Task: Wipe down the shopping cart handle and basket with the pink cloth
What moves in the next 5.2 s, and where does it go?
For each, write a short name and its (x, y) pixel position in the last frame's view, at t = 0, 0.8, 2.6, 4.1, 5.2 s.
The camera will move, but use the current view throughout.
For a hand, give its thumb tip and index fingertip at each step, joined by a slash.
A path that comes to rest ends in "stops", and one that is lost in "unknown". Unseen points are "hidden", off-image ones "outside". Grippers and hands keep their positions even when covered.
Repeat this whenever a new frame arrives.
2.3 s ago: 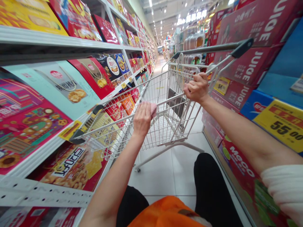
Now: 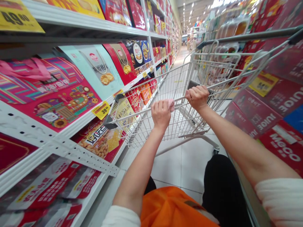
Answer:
pink cloth: (171, 104) (132, 120) (132, 121) (119, 125) (117, 122)
metal shopping cart: (179, 101) (173, 104) hidden (169, 106) (165, 105)
left hand: (170, 105)/(168, 102) (133, 118)/(133, 116) (132, 126)/(133, 116) (124, 126)/(117, 122) (120, 126)/(119, 120)

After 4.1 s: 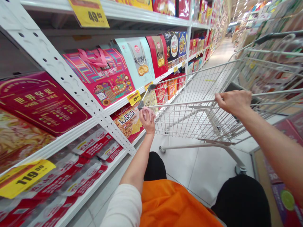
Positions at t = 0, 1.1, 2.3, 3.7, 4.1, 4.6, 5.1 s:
pink cloth: (148, 113) (147, 110) (160, 108) (175, 113) (187, 109) (195, 108) (208, 107)
metal shopping cart: (201, 106) (198, 103) (194, 99) (197, 102) (197, 103) (193, 102) (190, 103)
left hand: (152, 115)/(147, 110) (149, 114)/(149, 108) (159, 114)/(163, 109) (176, 117)/(180, 113) (187, 115)/(191, 109) (193, 115)/(198, 109) (207, 115)/(212, 109)
right hand: (217, 95)/(221, 100) (210, 96)/(216, 102) (180, 104)/(178, 101) (216, 93)/(218, 100) (214, 94)/(217, 102) (219, 96)/(220, 101) (237, 89)/(229, 100)

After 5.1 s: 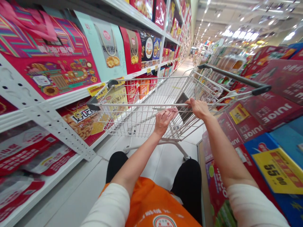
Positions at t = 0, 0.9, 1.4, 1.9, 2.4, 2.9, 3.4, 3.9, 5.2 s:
pink cloth: (172, 111) (195, 108) (200, 113) (198, 118) (207, 117) (202, 119) (193, 122) (180, 117) (170, 122)
metal shopping cart: (159, 106) (163, 104) (167, 104) (169, 104) (168, 105) (171, 104) (171, 104) (171, 105) (165, 106)
left hand: (171, 117)/(174, 113) (193, 115)/(197, 111) (199, 118)/(204, 113) (198, 123)/(203, 120) (205, 121)/(209, 119) (202, 122)/(205, 119) (194, 125)/(198, 123) (179, 123)/(183, 119) (171, 125)/(175, 122)
right hand: (189, 99)/(185, 107) (209, 105)/(201, 102) (213, 113)/(207, 104) (220, 117)/(220, 106) (230, 117)/(227, 106) (211, 118)/(209, 108) (211, 121)/(208, 111) (192, 115)/(187, 107) (177, 128)/(175, 123)

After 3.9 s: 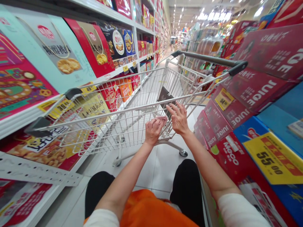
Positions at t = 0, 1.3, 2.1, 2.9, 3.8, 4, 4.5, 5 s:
pink cloth: (161, 119) (152, 127) (145, 123) (134, 126) (125, 135) (124, 123) (114, 128) (104, 130)
left hand: (161, 126)/(165, 121) (153, 131)/(156, 126) (145, 129)/(148, 125) (133, 134)/(136, 129) (126, 141)/(129, 136) (123, 135)/(126, 129) (111, 139)/(115, 133) (102, 141)/(105, 136)
right hand: (172, 116)/(166, 106) (162, 131)/(159, 126) (162, 130)/(160, 127) (162, 132)/(160, 128) (136, 139)/(136, 134) stops

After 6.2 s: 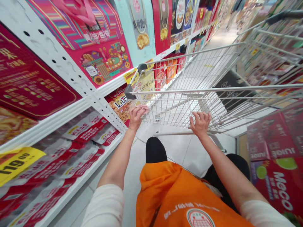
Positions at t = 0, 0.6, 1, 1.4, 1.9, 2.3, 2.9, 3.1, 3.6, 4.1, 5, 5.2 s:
pink cloth: (143, 109) (137, 105) (136, 109) (143, 117) (143, 121) (145, 120) (146, 122) (150, 118) (158, 118) (163, 118) (176, 117) (174, 120)
metal shopping cart: (199, 91) (199, 92) (198, 92) (196, 93) (193, 95) (192, 96) (193, 96) (193, 96) (196, 96) (198, 96) (202, 92) (202, 89)
left hand: (142, 111)/(145, 109) (136, 110)/(138, 107) (138, 114)/(140, 110) (144, 120)/(146, 118) (144, 124)/(146, 122) (147, 123)/(148, 123) (147, 125)/(149, 124) (151, 123)/(153, 122) (159, 122)/(160, 122) (166, 124)/(166, 121) (176, 121)/(178, 120) (177, 122)/(177, 121)
right hand: (191, 117)/(192, 113) (192, 119)/(193, 114) (193, 120)/(194, 114) (187, 123)/(187, 117) (165, 121)/(167, 113) (166, 122)/(167, 115) (169, 121)/(168, 116) (171, 121)/(167, 116) (176, 115)/(167, 117) (176, 120)/(168, 116) (202, 121)/(198, 113) (202, 119)/(197, 111)

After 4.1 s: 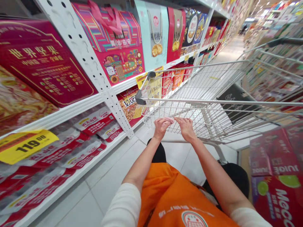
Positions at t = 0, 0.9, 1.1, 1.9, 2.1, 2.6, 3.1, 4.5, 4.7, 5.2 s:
pink cloth: (168, 120) (181, 121) (178, 123) (190, 116) (185, 121) (193, 122) (201, 125) (219, 128) (231, 127) (229, 124)
metal shopping cart: (204, 102) (208, 100) (208, 97) (209, 95) (210, 94) (212, 94) (214, 94) (215, 93) (214, 94) (217, 93)
left hand: (170, 126)/(171, 124) (181, 124)/(182, 124) (181, 125)/(182, 125) (190, 120)/(190, 119) (189, 124)/(188, 124) (196, 124)/(196, 124) (206, 127)/(205, 128) (222, 133)/(222, 132) (232, 133)/(233, 131) (228, 130)/(235, 127)
right hand: (181, 122)/(174, 119) (206, 126)/(202, 119) (206, 124)/(201, 117) (204, 119)/(199, 114) (204, 119)/(199, 114) (220, 123)/(216, 117) (232, 120)/(217, 119) (250, 122)/(233, 118) stops

